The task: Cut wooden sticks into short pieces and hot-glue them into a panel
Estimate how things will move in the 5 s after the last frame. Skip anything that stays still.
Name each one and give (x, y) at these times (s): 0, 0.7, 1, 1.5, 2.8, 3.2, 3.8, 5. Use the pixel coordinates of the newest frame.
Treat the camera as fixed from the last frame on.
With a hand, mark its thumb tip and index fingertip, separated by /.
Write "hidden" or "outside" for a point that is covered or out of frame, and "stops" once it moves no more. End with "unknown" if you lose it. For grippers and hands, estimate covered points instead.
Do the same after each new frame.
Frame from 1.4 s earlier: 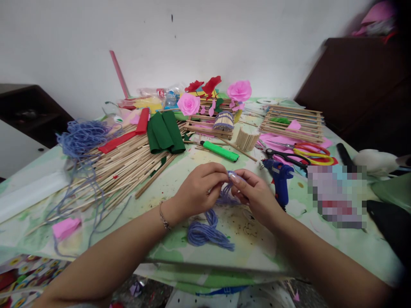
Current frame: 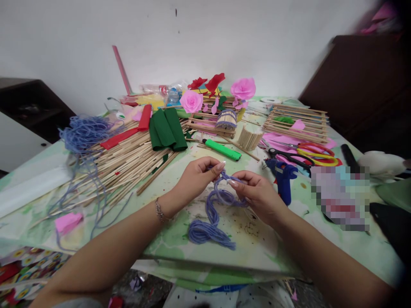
bunch of long blue yarn strands: (212, 212) (212, 212) (211, 212) (215, 212) (218, 223) (276, 204) (243, 192) (216, 257)
left hand: (229, 165)/(222, 171) (234, 169)/(223, 177) (233, 169)/(224, 178) (234, 180)/(233, 178) (213, 222)/(207, 225) (213, 210)/(208, 211) (216, 168)/(215, 168) (218, 187)/(220, 189)
right hand: (230, 180)/(231, 181) (229, 176)/(234, 180) (231, 177)/(236, 182) (231, 180)/(231, 181) (230, 204)/(221, 202) (324, 152)/(297, 145) (263, 77)/(261, 81) outside

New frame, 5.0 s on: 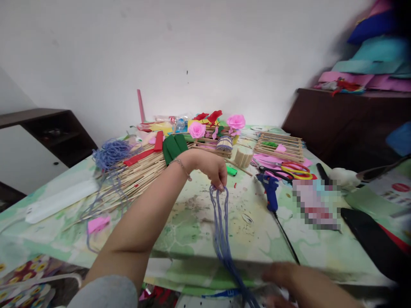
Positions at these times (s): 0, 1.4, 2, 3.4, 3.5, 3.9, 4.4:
bunch of long blue yarn strands: (222, 240) (227, 222) (229, 224) (233, 226) (233, 226) (229, 228) (229, 227)
left hand: (221, 190)/(223, 191) (235, 186)/(230, 187) (234, 179)/(227, 188) (234, 190)/(226, 190) (236, 192)/(230, 193) (233, 190)/(229, 193) (226, 184)/(226, 189)
right hand: (265, 291)/(258, 291) (230, 178)/(231, 179) (233, 177)/(233, 181) (231, 178)/(235, 182) (231, 179)/(234, 182) (232, 177)/(234, 184) (237, 187)/(233, 188)

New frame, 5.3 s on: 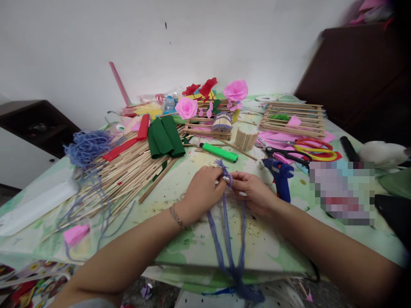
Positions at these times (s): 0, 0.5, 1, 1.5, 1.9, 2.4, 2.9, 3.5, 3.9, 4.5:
bunch of long blue yarn strands: (228, 234) (228, 234) (227, 234) (227, 236) (226, 239) (227, 240) (229, 239) (228, 237) (237, 230) (232, 233)
left hand: (223, 179)/(221, 184) (225, 176)/(230, 178) (222, 175)/(227, 174) (229, 171)/(226, 177) (227, 172)/(222, 180) (225, 171)/(220, 178) (230, 175)/(225, 183) (228, 170)/(219, 181) (205, 155)/(199, 164) (221, 163)/(213, 173)
right hand: (225, 180)/(227, 180) (227, 175)/(233, 176) (227, 175)/(231, 175) (226, 177)/(230, 178) (224, 183)/(229, 182) (228, 187)/(232, 190) (231, 186)/(239, 187) (230, 180)/(235, 183) (250, 184)/(244, 183) unknown

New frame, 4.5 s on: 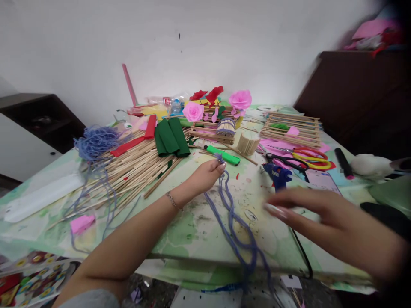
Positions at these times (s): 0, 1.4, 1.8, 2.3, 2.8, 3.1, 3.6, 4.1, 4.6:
left hand: (226, 164)/(218, 173) (227, 166)/(223, 178) (227, 167)/(223, 178) (226, 167)/(221, 177) (226, 169)/(227, 175) (230, 166)/(231, 172) (234, 168)/(227, 174) (230, 164)/(224, 172) (228, 170)/(224, 178)

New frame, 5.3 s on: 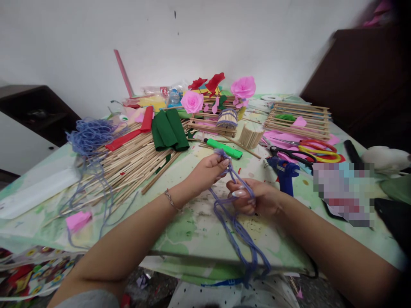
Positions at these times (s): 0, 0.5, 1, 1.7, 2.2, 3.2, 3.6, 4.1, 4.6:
left hand: (235, 160)/(224, 168) (232, 153)/(223, 163) (237, 164)/(233, 174) (236, 168)/(232, 166) (230, 166)/(223, 175) (232, 177)/(222, 180) (234, 167)/(225, 179) (239, 168)/(233, 173) (236, 167)/(232, 173)
right hand: (238, 195)/(241, 191) (230, 181)/(226, 179) (228, 177)/(228, 176) (238, 168)/(240, 175) (240, 166)/(243, 173) (236, 166)/(237, 174) (237, 166)/(238, 176) (242, 164)/(236, 163) (244, 161)/(241, 159)

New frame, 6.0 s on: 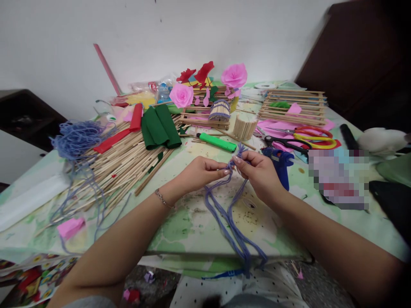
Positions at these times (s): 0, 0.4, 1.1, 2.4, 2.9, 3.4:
left hand: (231, 174)/(231, 176) (221, 158)/(227, 160) (233, 168)/(224, 179) (230, 181)/(225, 180) (228, 183)/(223, 185) (226, 165)/(222, 168)
right hand: (233, 158)/(238, 165) (225, 166)/(232, 172) (221, 178)/(222, 153) (232, 166)/(226, 160) (233, 163)/(227, 158) (211, 190)/(216, 184)

